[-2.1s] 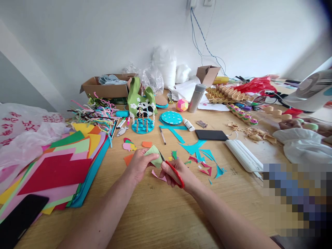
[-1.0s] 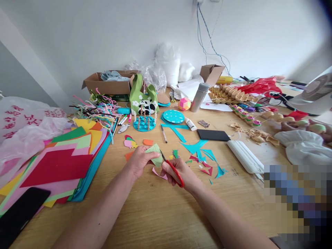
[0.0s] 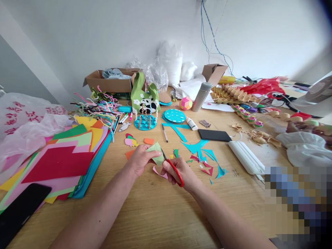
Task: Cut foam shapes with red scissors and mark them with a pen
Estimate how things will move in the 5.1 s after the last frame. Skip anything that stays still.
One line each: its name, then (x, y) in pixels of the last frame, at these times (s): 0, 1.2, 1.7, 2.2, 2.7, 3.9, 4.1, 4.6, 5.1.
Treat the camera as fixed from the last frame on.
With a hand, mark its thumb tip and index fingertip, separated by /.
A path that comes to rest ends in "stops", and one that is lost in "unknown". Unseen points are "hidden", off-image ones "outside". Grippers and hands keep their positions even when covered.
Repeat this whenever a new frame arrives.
small light green foam piece: (156, 152) (160, 143) (161, 141) (161, 143) stops
left hand: (165, 153)/(161, 155) (160, 150)/(158, 149) (161, 147)/(159, 149) (161, 147)/(160, 147) (160, 148)/(159, 149) (160, 149)/(158, 150) (159, 146)/(156, 149) (162, 147)/(160, 148) (161, 148)/(160, 148)
right hand: (159, 164)/(163, 177) (161, 159)/(164, 173) stops

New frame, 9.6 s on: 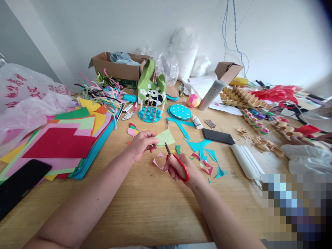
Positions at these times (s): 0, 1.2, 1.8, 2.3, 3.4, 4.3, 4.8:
small light green foam piece: (165, 138) (161, 143) (160, 143) (160, 144) (161, 145) stops
left hand: (161, 141)/(157, 141) (166, 147)/(163, 148) (163, 148)/(161, 149) (165, 149)/(162, 150) (169, 147)/(165, 147) stops

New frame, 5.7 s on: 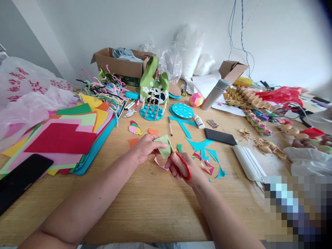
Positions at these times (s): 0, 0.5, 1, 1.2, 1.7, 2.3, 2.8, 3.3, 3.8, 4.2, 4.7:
right hand: (170, 152)/(166, 170) (169, 154)/(166, 170) (169, 155)/(167, 170) (169, 156)/(168, 171) (167, 157)/(167, 172) (167, 156)/(166, 169) (166, 156)/(166, 169) (166, 157)/(167, 169) (166, 159)/(168, 170) (166, 158)/(168, 171) (164, 162)/(167, 172)

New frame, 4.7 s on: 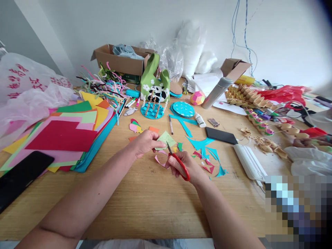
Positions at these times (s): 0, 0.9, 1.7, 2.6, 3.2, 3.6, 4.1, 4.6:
small light green foam piece: (165, 140) (165, 142) (165, 145) (162, 141) (163, 139) (161, 137) stops
left hand: (168, 147)/(164, 148) (170, 145)/(168, 145) (172, 148)/(167, 148) (167, 142)/(165, 141) (167, 143)/(165, 123) (166, 141)/(165, 127) (166, 140)/(161, 123) (167, 142)/(162, 125)
right hand: (164, 160)/(168, 170) (169, 154)/(168, 169) (170, 155)/(168, 170) (168, 156)/(168, 169) (167, 151)/(168, 162) (164, 155)/(167, 167) stops

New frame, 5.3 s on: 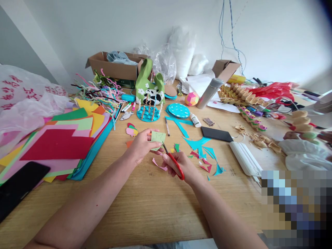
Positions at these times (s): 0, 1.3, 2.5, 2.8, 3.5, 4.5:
left hand: (163, 145)/(160, 132) (164, 147)/(162, 135) (163, 146)/(162, 136) (164, 147)/(163, 138) (166, 147)/(164, 139) (162, 146)/(161, 135)

